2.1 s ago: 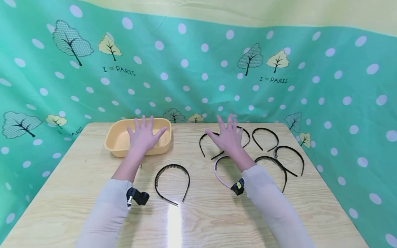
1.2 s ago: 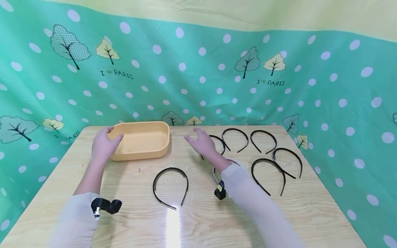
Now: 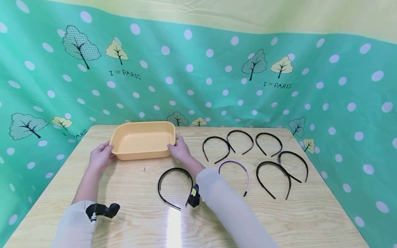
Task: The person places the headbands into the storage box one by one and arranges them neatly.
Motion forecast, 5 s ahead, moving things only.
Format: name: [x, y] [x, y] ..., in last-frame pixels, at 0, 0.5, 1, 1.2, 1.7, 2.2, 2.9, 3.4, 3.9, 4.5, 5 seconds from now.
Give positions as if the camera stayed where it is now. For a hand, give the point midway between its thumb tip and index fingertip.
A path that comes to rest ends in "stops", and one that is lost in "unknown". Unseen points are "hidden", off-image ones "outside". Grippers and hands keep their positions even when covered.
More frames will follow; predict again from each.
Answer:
peach plastic storage box: [143, 141] [150, 140] [160, 141] [164, 141] [170, 143] [174, 144] stops
left hand: [107, 143] [115, 143] [126, 143] [129, 143] [135, 143] [140, 145] stops
right hand: [170, 140] [178, 140] [187, 142] [190, 144] [196, 146] [200, 147] [201, 147] [209, 145] [231, 138] [259, 136] [275, 142]

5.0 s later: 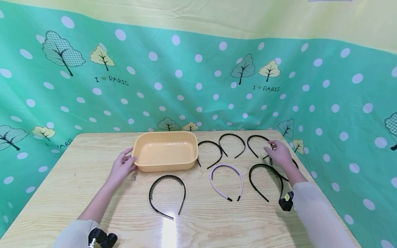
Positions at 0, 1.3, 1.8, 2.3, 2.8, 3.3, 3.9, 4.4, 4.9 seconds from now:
black toothed headband: [282, 154] [282, 154] [282, 154] [282, 154] [282, 154] [282, 154] [283, 154] [284, 152] [287, 147]
right hand: [266, 144] [278, 156] [287, 159] [296, 163] [297, 166] [297, 166] [300, 169] [302, 167] [304, 163]

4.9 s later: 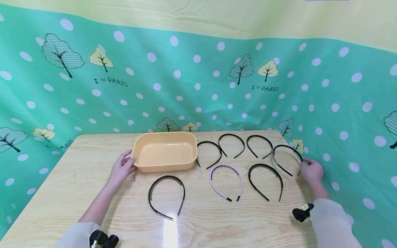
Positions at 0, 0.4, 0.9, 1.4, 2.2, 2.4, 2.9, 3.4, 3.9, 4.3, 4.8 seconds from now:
black toothed headband: [285, 146] [281, 141] [274, 139] [268, 135] [257, 133] [254, 132] [245, 131] [238, 129] [233, 128] [227, 127] [218, 127]
right hand: [303, 163] [299, 158] [291, 154] [284, 150] [272, 146] [268, 145] [259, 143] [252, 141] [246, 139] [240, 138] [232, 138]

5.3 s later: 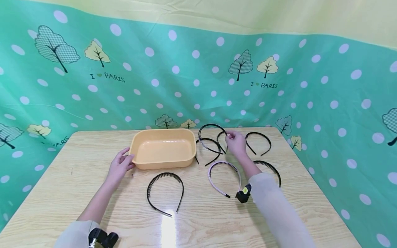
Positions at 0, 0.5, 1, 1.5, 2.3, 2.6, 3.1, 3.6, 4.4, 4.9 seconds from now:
black toothed headband: [212, 125] [209, 124] [205, 125] [199, 125] [191, 127] [188, 127] [183, 127] [179, 127] [175, 129] [172, 131]
right hand: [225, 135] [222, 134] [217, 134] [210, 133] [203, 135] [199, 135] [195, 134] [190, 135] [186, 137] [183, 137]

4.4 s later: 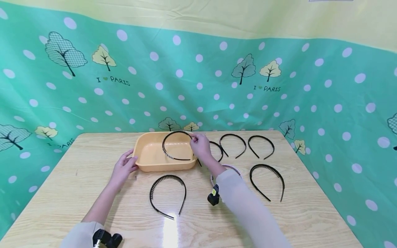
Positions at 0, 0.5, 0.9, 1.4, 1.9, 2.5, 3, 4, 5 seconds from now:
black toothed headband: [178, 132] [175, 133] [174, 134] [173, 138] [173, 140] [172, 143] stops
right hand: [189, 139] [186, 140] [183, 141] [180, 142] [178, 143] [179, 144] [178, 144] [177, 140] [190, 140]

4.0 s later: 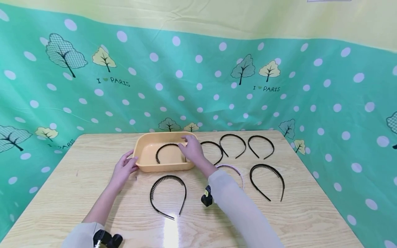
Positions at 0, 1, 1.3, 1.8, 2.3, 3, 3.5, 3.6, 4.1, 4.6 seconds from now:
right hand: [177, 141] [189, 140] [196, 140] [209, 142] [222, 144] [238, 151] [246, 154] [247, 155] [253, 159] [262, 164]

